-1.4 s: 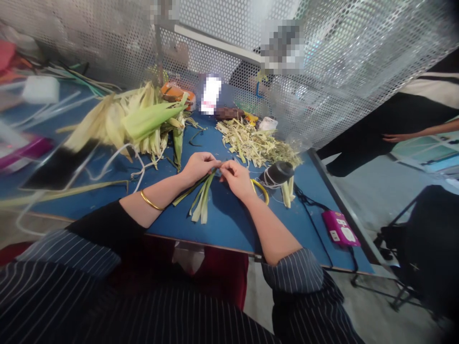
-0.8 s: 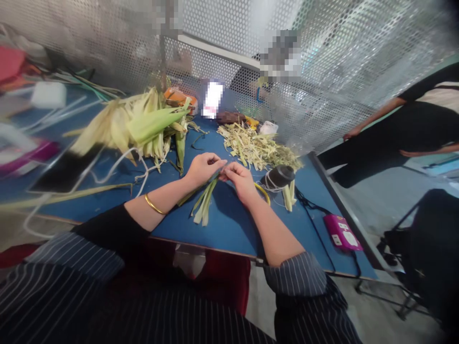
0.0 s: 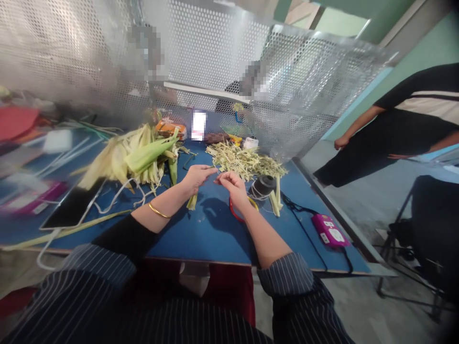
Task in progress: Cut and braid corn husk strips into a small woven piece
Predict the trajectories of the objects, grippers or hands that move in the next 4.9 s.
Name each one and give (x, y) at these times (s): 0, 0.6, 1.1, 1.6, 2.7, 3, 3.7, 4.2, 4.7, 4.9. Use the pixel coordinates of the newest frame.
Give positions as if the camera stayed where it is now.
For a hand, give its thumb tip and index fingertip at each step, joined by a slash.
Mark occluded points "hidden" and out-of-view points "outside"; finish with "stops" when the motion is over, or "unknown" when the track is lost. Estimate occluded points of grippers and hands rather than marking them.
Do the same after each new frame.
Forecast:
bundle of green corn husk strips: (200, 183) (198, 160) (196, 160) (197, 161) (195, 160) (193, 177) (200, 184) (206, 186) (210, 188) (210, 188)
scissors with red and yellow handles: (238, 203) (235, 197) (240, 197) (220, 197) (216, 189) (218, 195) (209, 208) stops
left hand: (219, 170)/(216, 173) (207, 160)/(204, 164) (204, 160)/(204, 162) (205, 160)/(204, 163) (204, 161)/(203, 165) (209, 162)/(203, 165) (205, 165)/(211, 167) (206, 167)/(209, 167) (202, 166)/(203, 164) (202, 165)/(207, 159)
right hand: (221, 180)/(222, 181) (243, 210)/(244, 204) (236, 203)/(240, 192) (238, 185)/(210, 193) (223, 177)/(210, 186) (224, 200)/(228, 194) (235, 166)/(240, 157) (205, 179)/(207, 183) stops

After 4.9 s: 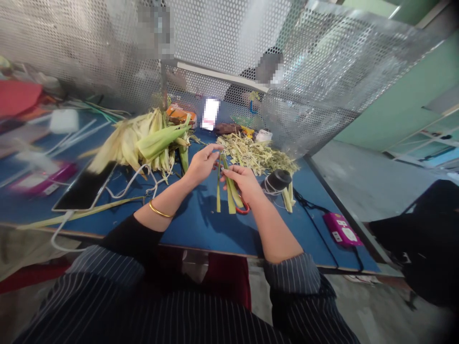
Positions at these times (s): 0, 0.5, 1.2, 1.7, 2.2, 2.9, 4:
bundle of green corn husk strips: (227, 179) (228, 159) (238, 158) (233, 155) (221, 159) (235, 164) (234, 162)
left hand: (219, 154)/(225, 148) (222, 170)/(226, 170) (235, 178)/(237, 180) (227, 168)/(234, 176) (218, 161)/(223, 166) (232, 168)/(237, 174) (231, 177)/(235, 174)
right hand: (223, 171)/(225, 175) (238, 162)/(235, 161) (232, 164)/(234, 172) (237, 162)/(236, 164) (221, 179)/(216, 180) (238, 161)/(238, 164) (240, 161)/(239, 165)

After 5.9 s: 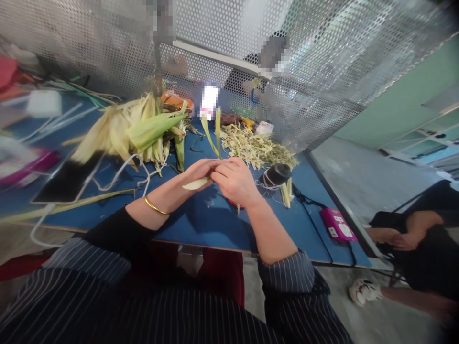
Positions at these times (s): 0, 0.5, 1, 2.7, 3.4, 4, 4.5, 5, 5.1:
bundle of green corn husk strips: (214, 164) (215, 162) (220, 160) (216, 171) (229, 171) (222, 170) (216, 168) (213, 162) (214, 161)
left hand: (226, 159)/(229, 160) (219, 151)/(228, 155) (225, 155)/(229, 163) (226, 159)/(224, 164) (234, 167)/(234, 172) (226, 160)/(231, 162) (220, 154)/(224, 157) stops
right hand: (217, 175)/(213, 179) (223, 166)/(223, 162) (229, 159)/(229, 162) (221, 175)/(216, 175) (232, 157)/(236, 166) (229, 165)/(230, 161) (219, 173)/(212, 171) (232, 156)/(231, 159) (227, 160)/(227, 167)

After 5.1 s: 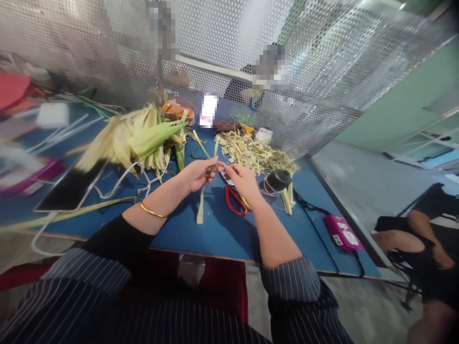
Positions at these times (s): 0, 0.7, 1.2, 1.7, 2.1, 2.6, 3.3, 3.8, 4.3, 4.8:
bundle of green corn husk strips: (214, 168) (222, 174) (223, 174) (218, 169) (217, 170) (226, 179) (208, 168) (209, 169) (225, 171) (225, 171)
left hand: (219, 159)/(224, 165) (232, 173)/(232, 180) (228, 172)/(229, 176) (221, 168)/(225, 170) (221, 169)/(224, 170) (233, 177)/(233, 184) (211, 158)/(218, 162) (215, 157)/(221, 163) (226, 164)/(229, 171) (227, 162)/(229, 168)
right hand: (226, 167)/(226, 174) (228, 166)/(231, 173) (228, 167)/(230, 172) (227, 167)/(229, 173) (226, 177)/(227, 178) (232, 164)/(234, 174) (212, 186)/(212, 190) (209, 186)/(201, 183) (234, 164)/(232, 168) (229, 166)/(230, 174)

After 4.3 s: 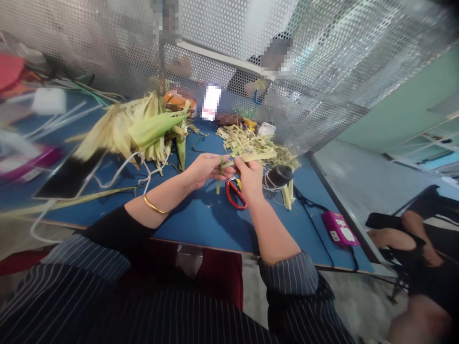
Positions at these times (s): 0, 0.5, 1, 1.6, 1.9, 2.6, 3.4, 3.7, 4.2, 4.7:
bundle of green corn husk strips: (227, 164) (227, 164) (218, 159) (231, 168) (232, 166) (233, 167) (235, 164) (235, 165) (235, 164) (227, 160)
left hand: (229, 157)/(231, 165) (229, 155)/(232, 161) (217, 148)/(220, 154) (237, 168)/(233, 174) (237, 166)/(233, 167) (233, 169)/(237, 169) (239, 172)/(238, 168) (238, 173)/(239, 168) (240, 174)/(240, 167) (228, 159)/(228, 158)
right hand: (236, 157)/(235, 162) (231, 159)/(232, 167) (230, 172)/(224, 160) (235, 159)/(230, 164) (236, 158)/(231, 167) (240, 157)/(235, 165) (243, 156)/(236, 162) (240, 157)/(236, 167) (237, 157)/(238, 167) (233, 162)/(237, 166)

